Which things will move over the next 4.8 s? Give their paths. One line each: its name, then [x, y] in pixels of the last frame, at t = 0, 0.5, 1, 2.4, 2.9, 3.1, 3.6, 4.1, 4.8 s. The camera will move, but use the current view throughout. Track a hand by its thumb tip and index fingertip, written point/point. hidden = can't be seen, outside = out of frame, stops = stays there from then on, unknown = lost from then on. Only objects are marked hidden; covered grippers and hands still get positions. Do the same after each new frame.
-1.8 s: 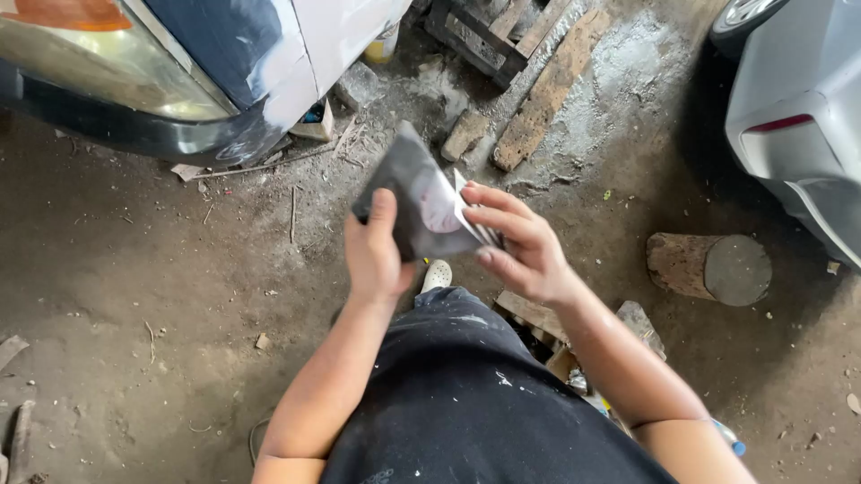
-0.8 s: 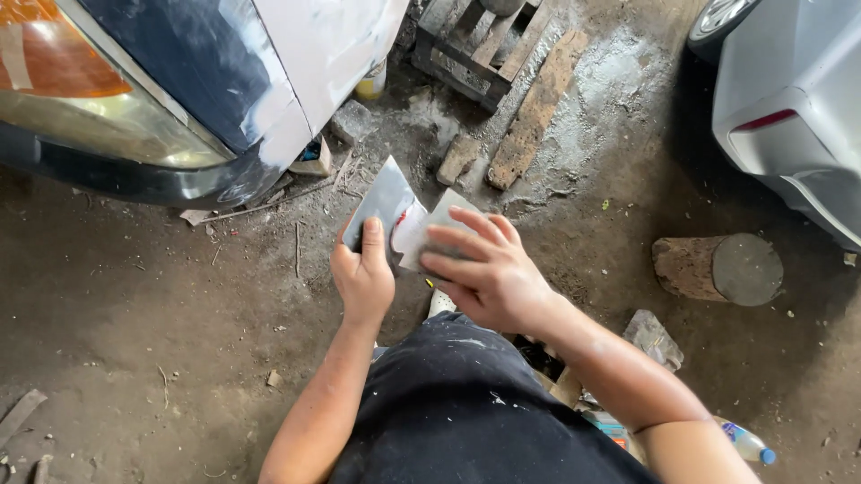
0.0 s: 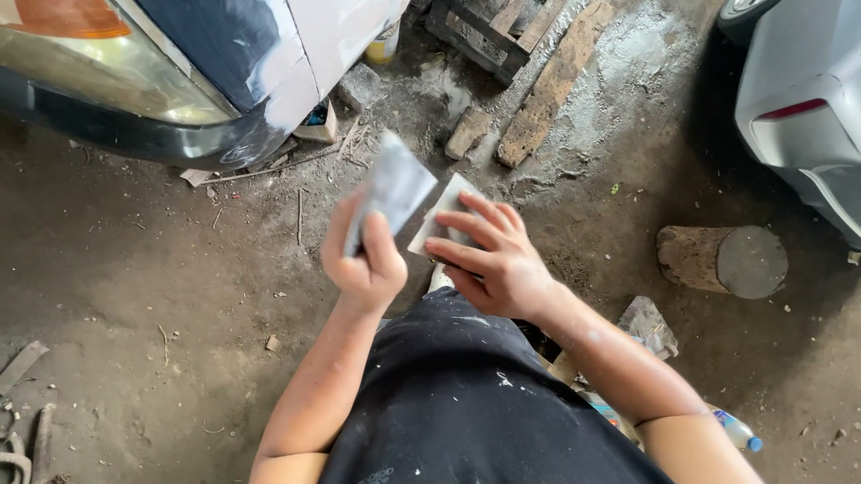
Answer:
large metal putty plate: [391, 192] [399, 177] [407, 182] [391, 191] [413, 195] [389, 182] [408, 180] [377, 176] [405, 192]
small metal putty spreader: [448, 219] [469, 184] [457, 207] [482, 191] [461, 213] [480, 188] [453, 207] [456, 184] [451, 205]
left hand: [373, 214]/[378, 189] [378, 182]/[384, 180] [393, 195]/[395, 181] [353, 183]/[364, 167] [385, 190]/[398, 180] [369, 188]/[389, 170] [397, 183]/[395, 172] [361, 184]/[357, 166] [387, 190]/[393, 181]
right hand: [452, 269]/[429, 245] [459, 234]/[462, 199] [448, 261]/[436, 233] [478, 243]/[461, 213] [475, 266]/[459, 227] [474, 237]/[457, 207] [459, 259]/[442, 234] [448, 244]/[430, 219] [452, 254]/[435, 216]

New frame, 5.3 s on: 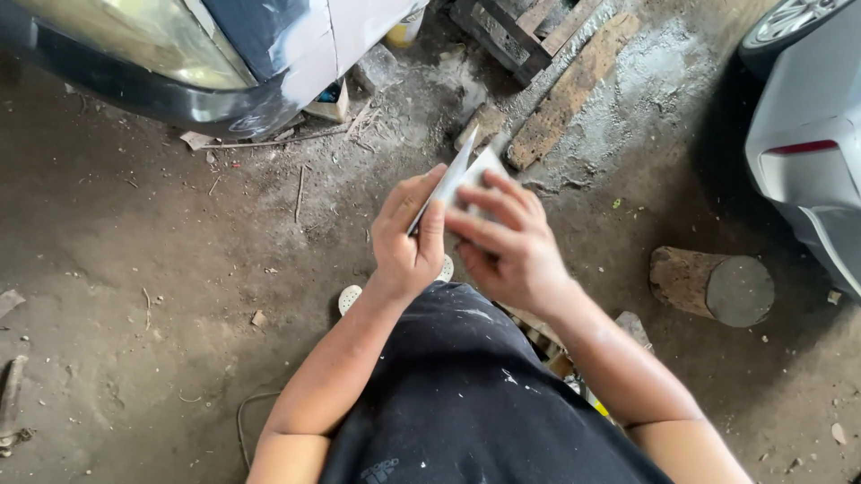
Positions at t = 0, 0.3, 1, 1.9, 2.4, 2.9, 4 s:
large metal putty plate: [445, 181] [424, 171] [414, 172] [442, 177] [431, 175] [413, 158] [444, 181]
small metal putty spreader: [476, 186] [469, 209] [482, 193] [493, 157] [481, 197] [482, 186] [514, 188]
left hand: [439, 197]/[441, 169] [409, 179]/[408, 162] [399, 181]/[393, 159] [440, 196]/[445, 173] [402, 166]/[418, 153] [403, 171]/[402, 151] [405, 171]/[414, 157]
right hand: [466, 245]/[453, 212] [468, 267]/[454, 241] [469, 249]/[452, 223] [491, 211]/[488, 168] [494, 257]/[483, 219] [480, 241]/[467, 213] [532, 234]/[514, 198]

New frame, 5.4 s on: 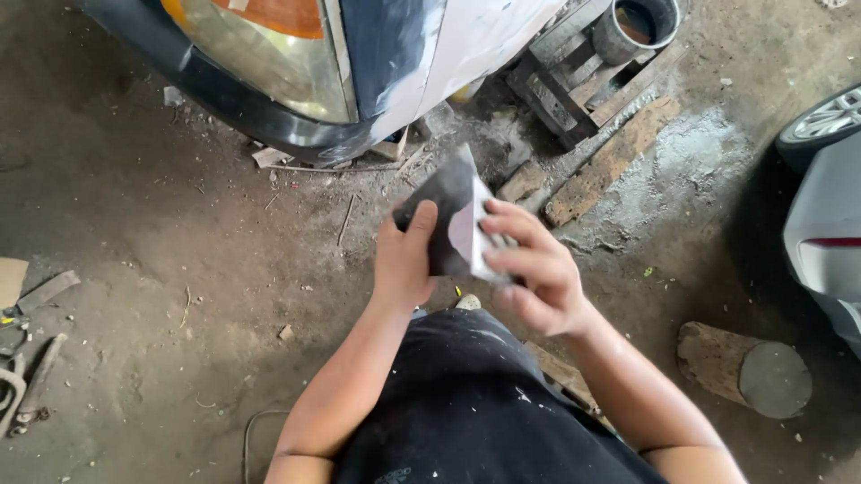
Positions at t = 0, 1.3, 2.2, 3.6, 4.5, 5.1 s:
large metal putty plate: [447, 215] [408, 190] [424, 173] [408, 185] [401, 176] [404, 187]
small metal putty spreader: [490, 235] [466, 211] [493, 173] [489, 185] [499, 164] [480, 186]
left hand: [426, 205]/[428, 195] [394, 204]/[398, 179] [412, 174]/[415, 160] [378, 181]/[395, 161] [370, 172]/[379, 151] [376, 177]/[384, 163]
right hand: [496, 293]/[482, 262] [468, 260]/[445, 234] [481, 236]/[468, 213] [492, 232]/[474, 200] [502, 211]/[484, 178] [487, 237]/[470, 200]

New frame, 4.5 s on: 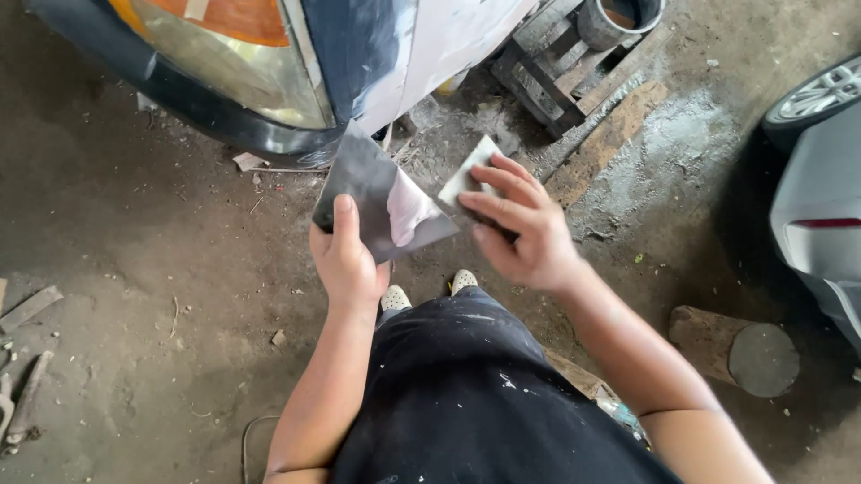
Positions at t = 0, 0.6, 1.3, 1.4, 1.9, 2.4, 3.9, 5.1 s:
large metal putty plate: [375, 199] [381, 207] [392, 199] [376, 197] [402, 203] [397, 198] [356, 195] [447, 96]
small metal putty spreader: [476, 183] [457, 208] [454, 207] [474, 186] [449, 210] [440, 212] [416, 223] [490, 72]
left hand: [342, 198]/[352, 173] [350, 199]/[359, 183] [356, 195]/[368, 176] [338, 192]/[352, 169] [367, 201]/[377, 186] [383, 219]/[382, 194] [346, 218]/[337, 193] [443, 115]/[441, 94]
right hand: [482, 230]/[462, 198] [467, 259]/[448, 223] [476, 267]/[454, 235] [473, 243]/[451, 213] [473, 263]/[456, 225] [442, 269]/[416, 245] [429, 269]/[402, 248] [494, 126]/[479, 82]

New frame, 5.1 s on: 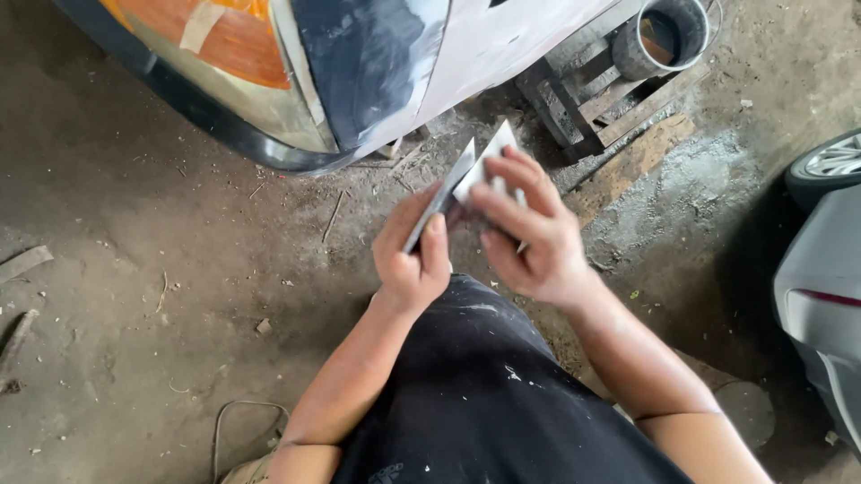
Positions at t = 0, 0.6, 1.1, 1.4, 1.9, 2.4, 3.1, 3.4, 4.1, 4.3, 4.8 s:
large metal putty plate: [443, 194] [431, 152] [330, 86] [254, 52] [229, 46] [233, 44] [245, 49] [275, 67] [306, 196] [309, 212] [314, 213]
small metal putty spreader: [492, 172] [495, 161] [401, 179] [431, 146] [406, 75] [414, 65] [388, 69] [450, 138] [443, 61] [427, 67] [435, 76]
left hand: [435, 214]/[437, 189] [401, 138]/[410, 118] [299, 87]/[300, 52] [218, 20]/outside [199, 19]/[226, 17] [203, 15]/outside [213, 14]/[244, 10] [242, 34]/[264, 8] [276, 197]/[288, 175] [277, 217]/[287, 196] [284, 218]/[296, 198]
right hand: [489, 227]/[478, 183] [516, 218]/[500, 174] [399, 228]/[392, 190] [438, 168]/[445, 141] [399, 102]/[424, 57] [402, 102]/[429, 48] [374, 100]/[411, 47] [461, 152]/[455, 119] [459, 92]/[442, 75] [455, 88]/[443, 72] [462, 85]/[451, 67]

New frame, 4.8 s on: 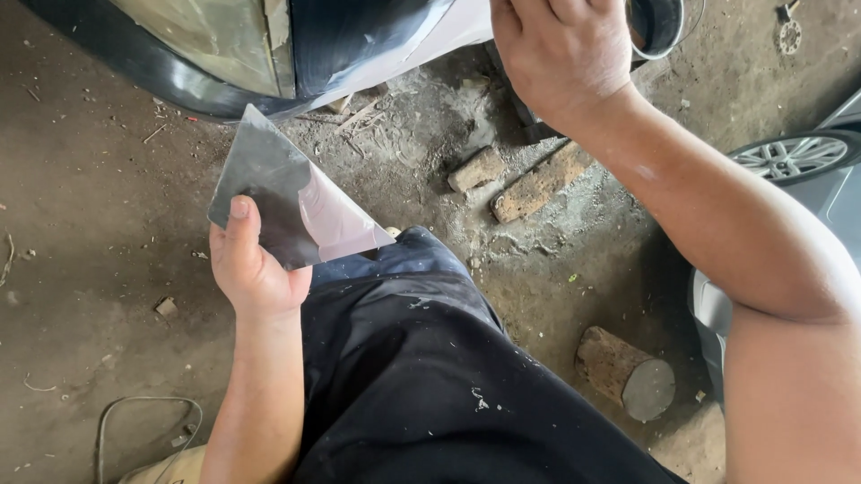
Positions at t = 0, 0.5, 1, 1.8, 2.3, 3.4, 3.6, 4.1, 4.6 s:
large metal putty plate: [287, 196] [297, 196] [295, 207] [302, 203] [416, 169] [173, 127] [164, 125] [189, 131] [202, 126]
small metal putty spreader: [493, 5] [497, 22] hidden hidden [504, 207] [440, 45] [430, 33] [439, 32] [415, 86]
left hand: [238, 203]/[255, 170] [250, 200]/[266, 169] [249, 210]/[268, 178] [257, 205]/[272, 175] [379, 155]/[394, 134] [112, 65]/[164, 108] [111, 65]/[164, 92] [146, 67]/[192, 93] [159, 66]/[208, 102]
right hand: [524, 27]/outside [537, 52]/[535, 21] [512, 42]/[502, 21] [499, 63]/[495, 30] [516, 265]/[498, 206] [419, 67]/[458, 31] [405, 59]/[452, 17] [417, 71]/[462, 18] [400, 109]/[434, 64]

